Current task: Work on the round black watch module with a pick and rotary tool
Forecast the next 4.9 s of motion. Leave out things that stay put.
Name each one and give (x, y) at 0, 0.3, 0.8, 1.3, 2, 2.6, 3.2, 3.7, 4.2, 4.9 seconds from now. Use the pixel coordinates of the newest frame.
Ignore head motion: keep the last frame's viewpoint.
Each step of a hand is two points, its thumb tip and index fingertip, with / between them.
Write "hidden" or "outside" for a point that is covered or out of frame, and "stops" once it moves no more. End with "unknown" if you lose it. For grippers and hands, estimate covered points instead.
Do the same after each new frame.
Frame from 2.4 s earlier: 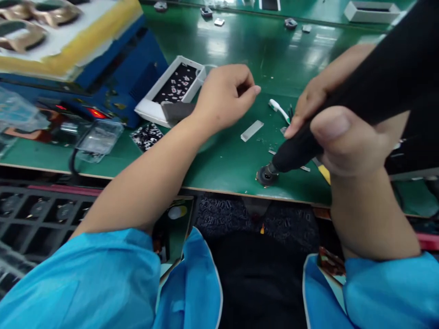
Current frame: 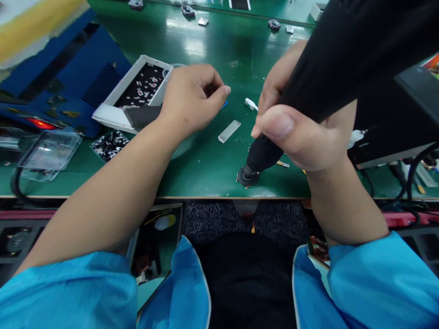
left hand: (225, 91)/(211, 103) (228, 91)/(212, 102) (235, 86)/(213, 101) (226, 92)/(206, 102) (225, 92)/(211, 102) (232, 87)/(212, 101) (224, 93)/(207, 102) (227, 91)/(208, 101) unknown
right hand: (242, 115)/(253, 142) (247, 99)/(259, 134) (245, 108)/(253, 133) (239, 115)/(263, 140) (243, 114)/(252, 133) (249, 106)/(251, 136) (242, 115)/(259, 136) (240, 117)/(269, 141) (240, 116)/(267, 142) (243, 117)/(258, 138)

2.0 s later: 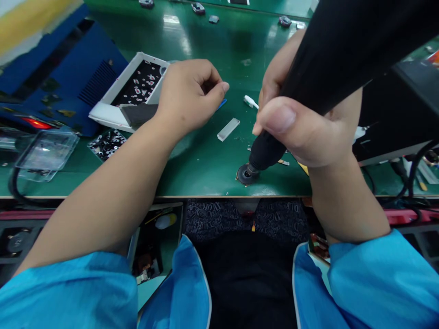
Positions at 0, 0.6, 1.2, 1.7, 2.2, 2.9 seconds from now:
right hand: (241, 109)/(250, 128) (247, 100)/(250, 132) (240, 109)/(258, 132) (238, 112)/(268, 137) (237, 111)/(267, 138) (241, 112)/(257, 134)

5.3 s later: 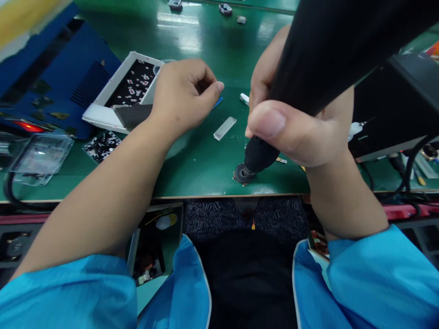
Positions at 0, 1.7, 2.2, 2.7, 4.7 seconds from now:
black handheld rotary/hot-air tool: (314, 64) (318, 57) (318, 47) (322, 45) (302, 43)
right hand: (231, 104)/(274, 126) (226, 108)/(266, 124) (227, 129)/(258, 122) (220, 127)/(253, 118) (219, 149)/(249, 120)

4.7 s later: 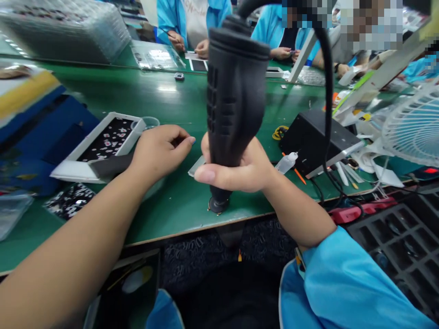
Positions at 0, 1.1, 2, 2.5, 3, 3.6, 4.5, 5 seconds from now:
black handheld rotary/hot-air tool: (232, 123) (240, 126) (235, 128) (234, 128) (238, 128) (237, 128) (235, 128) (230, 132)
right hand: (184, 194)/(211, 165) (183, 176)/(218, 162) (181, 179)/(209, 165) (182, 181)/(207, 166) (181, 184)/(212, 164) (190, 178)/(215, 164) (183, 172)/(213, 164) (184, 176)/(199, 172)

